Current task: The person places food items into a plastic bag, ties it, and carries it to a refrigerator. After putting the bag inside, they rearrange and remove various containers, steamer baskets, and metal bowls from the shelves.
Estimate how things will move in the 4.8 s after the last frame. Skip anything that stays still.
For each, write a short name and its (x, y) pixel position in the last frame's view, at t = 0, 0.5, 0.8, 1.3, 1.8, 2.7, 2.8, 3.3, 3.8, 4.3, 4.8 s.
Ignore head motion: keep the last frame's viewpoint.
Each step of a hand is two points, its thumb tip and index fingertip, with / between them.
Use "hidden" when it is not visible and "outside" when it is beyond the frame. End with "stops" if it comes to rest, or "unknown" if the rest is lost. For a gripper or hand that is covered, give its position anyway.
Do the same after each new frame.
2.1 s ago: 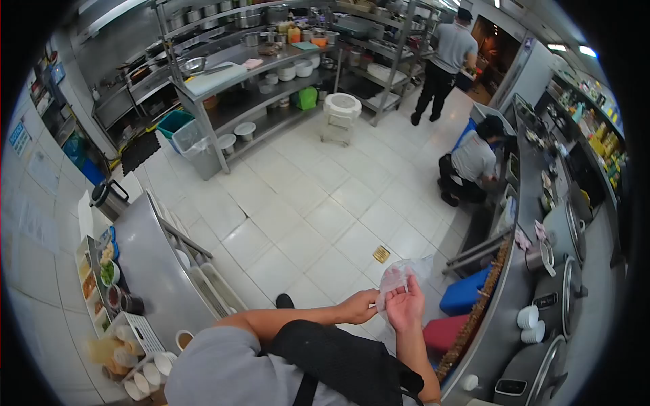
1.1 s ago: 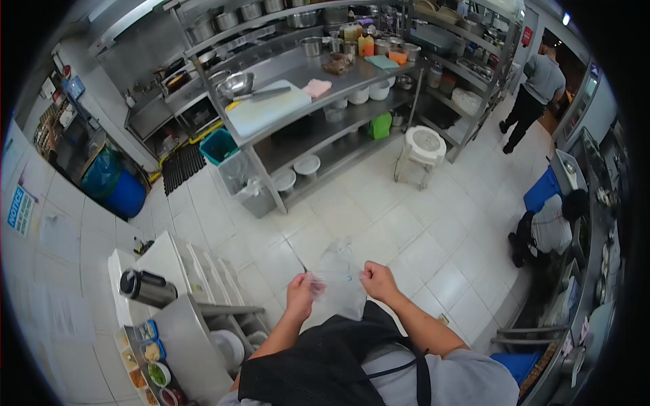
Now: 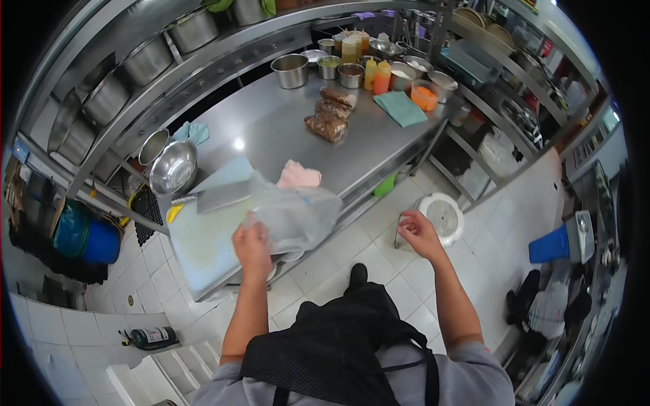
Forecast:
clear plastic bag: (292, 216) (279, 151) (282, 137) (296, 129) (308, 110) (322, 107) (324, 111) (326, 112) (326, 111) (332, 129) (328, 118)
wide plastic-wrapped meat piece: (325, 126) (319, 120) (317, 123) (334, 125) (346, 96) (313, 126) (309, 135) (341, 129) stops
plastic-wrapped meat piece: (332, 109) (332, 109) (332, 109) (332, 109) (332, 109) (332, 109) (332, 109) (327, 107) (328, 110) (321, 104) (315, 143)
left hand: (250, 211)/(257, 231) (249, 156)/(252, 161) (252, 141)/(249, 139) (275, 134)/(269, 131) (301, 103)/(295, 99) (303, 107)/(306, 105) (301, 113)/(303, 111) (302, 115)/(283, 104) (302, 106)/(307, 110) (295, 115)/(300, 115) (298, 122)/(304, 125)
right hand: (399, 229)/(403, 212) (325, 130)/(330, 103) (323, 132)/(318, 107) (337, 123)/(325, 113) (359, 84)/(333, 91) (313, 136)/(302, 129) (312, 144)/(300, 134) (328, 107)/(325, 94) (332, 113)/(322, 99) (333, 102)/(315, 87) (330, 153)/(313, 145)

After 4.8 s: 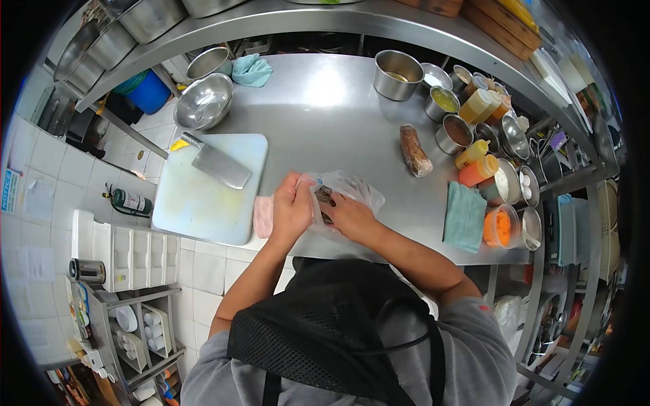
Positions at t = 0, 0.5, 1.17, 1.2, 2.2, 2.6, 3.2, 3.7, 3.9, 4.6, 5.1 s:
clear plastic bag: (347, 197) (362, 203) (362, 210) (362, 211) (344, 207) (338, 199) (351, 194) (350, 200) (355, 193) (346, 206) (365, 193)
plastic-wrapped meat piece: (325, 199) (356, 203) (356, 203) (356, 203) hidden hidden hidden hidden hidden hidden hidden
long plastic-wrapped meat piece: (414, 150) (414, 150) (414, 151) (419, 151) (345, 208) hidden hidden hidden hidden hidden hidden
left hand: (307, 176)/(313, 182) (328, 201)/(322, 201) (339, 188)/(329, 191) (338, 186)/(329, 190) (314, 186)/(319, 190) (342, 210)/(348, 204) (351, 176)/(354, 167) (370, 189)/(361, 181) (365, 209)/(347, 163) (347, 175)/(352, 165) (360, 190)/(359, 187)
right hand: (331, 221)/(321, 199) (412, 160)/(418, 139) (416, 149)/(416, 133) (424, 148)/(419, 130) (389, 235)/(380, 214) (352, 218)/(341, 196) (358, 167)/(356, 143) (341, 207)/(337, 187) (351, 183)/(343, 171) (354, 194)/(336, 174) (375, 208)/(374, 217)

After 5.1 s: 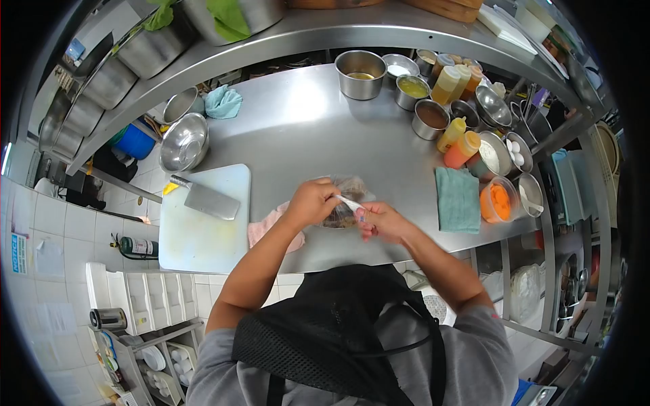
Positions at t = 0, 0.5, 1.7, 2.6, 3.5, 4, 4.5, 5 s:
clear plastic bag: (343, 201) (437, 215) (341, 222) (345, 225) (361, 228) (352, 228) (349, 226) (374, 309)
left hand: (338, 199)/(337, 197) (377, 204)/(377, 202) (330, 201)/(337, 200) (339, 208)/(342, 208) (351, 211)/(351, 223) (320, 198)/(320, 201) (328, 197)/(342, 208) (383, 277)/(394, 291)
right hand: (356, 213)/(358, 222) (402, 260)/(405, 262) (337, 211)/(337, 194) (344, 213)/(353, 197) (358, 216)/(362, 202) (375, 218)/(383, 205) (379, 212)/(375, 209) (393, 341)/(409, 321)

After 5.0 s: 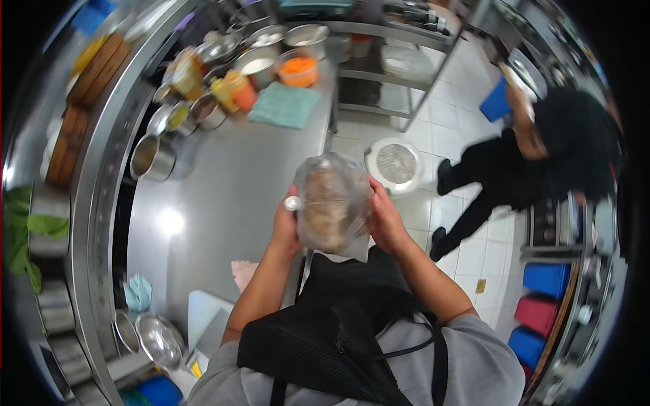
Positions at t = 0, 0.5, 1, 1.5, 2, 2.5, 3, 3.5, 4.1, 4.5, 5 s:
clear plastic bag: (332, 205) (503, 270) (523, 197) (535, 88) (519, 65) (507, 39) (491, 10) outside outside outside outside
left hand: (298, 189)/(318, 181) (494, 240)/(495, 249) (524, 182)/(533, 192) (535, 77)/(539, 85) (513, 52)/(521, 61) (500, 25)/(507, 32) (464, 2)/(463, 3) (441, 13)/(437, 14) (441, 3)/(438, 4) outside outside
right hand: (369, 191)/(361, 174) (515, 265)/(504, 254) (557, 224)/(548, 214) (475, 290)/(473, 293) (532, 94)/(526, 95) (510, 40)/(503, 35) (493, 9)/(487, 5) outside outside outside outside

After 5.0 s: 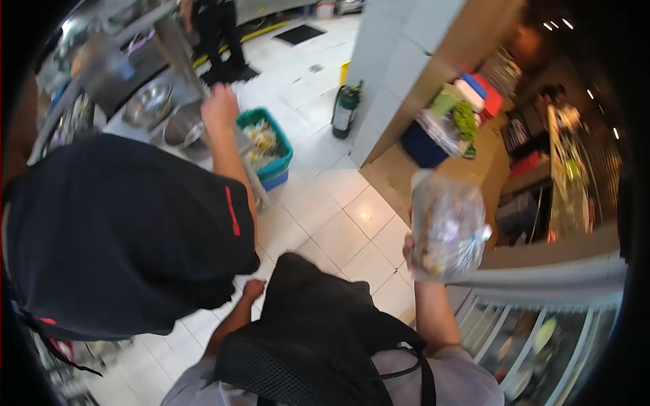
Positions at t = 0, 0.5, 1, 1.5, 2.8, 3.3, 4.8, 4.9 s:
clear plastic bag: (447, 227) (379, 76) (336, 9) outside outside outside outside outside
left hand: (265, 282)/(262, 287) (291, 211)/(288, 219) (286, 138)/(286, 145) (251, 98)/(251, 102) outside (329, 2)/(327, 2) outside outside
right hand: (463, 223)/(424, 195) (391, 72)/(356, 69) (342, 3)/(318, 6) outside outside outside outside outside

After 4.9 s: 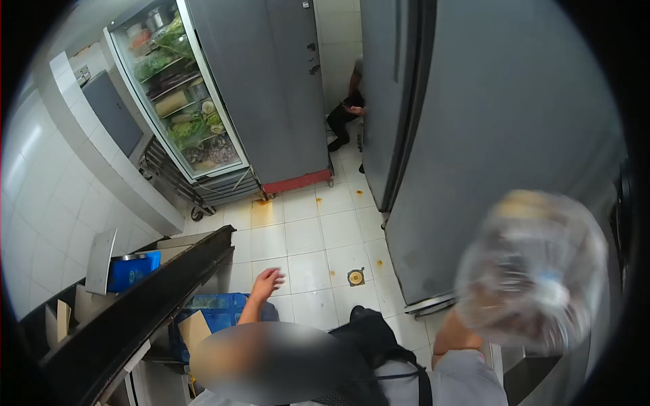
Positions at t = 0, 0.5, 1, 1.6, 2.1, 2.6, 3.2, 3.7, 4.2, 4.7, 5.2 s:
clear plastic bag: (532, 272) (283, 178) (276, 151) (279, 165) (278, 162) (278, 159) (284, 104) (280, 103) (272, 102) (292, 67) (290, 47)
gray refrigerator door: (266, 91) (266, 91) (268, 73) (266, 73) (199, 88) (173, 92) (181, 77) stops
left hand: (277, 269)/(281, 268) (256, 176)/(277, 166) (258, 158)/(266, 147) (263, 170)/(265, 161) unknown
right hand: (535, 277)/(541, 238) (295, 162)/(284, 168) (308, 43)/(320, 39) (299, 68)/(310, 55) (240, 93)/(248, 66) (246, 114)/(233, 102) (287, 102)/(286, 94) (288, 95)/(281, 100) (276, 103)/(279, 95) (303, 63)/(294, 67) (296, 44)/(293, 45)

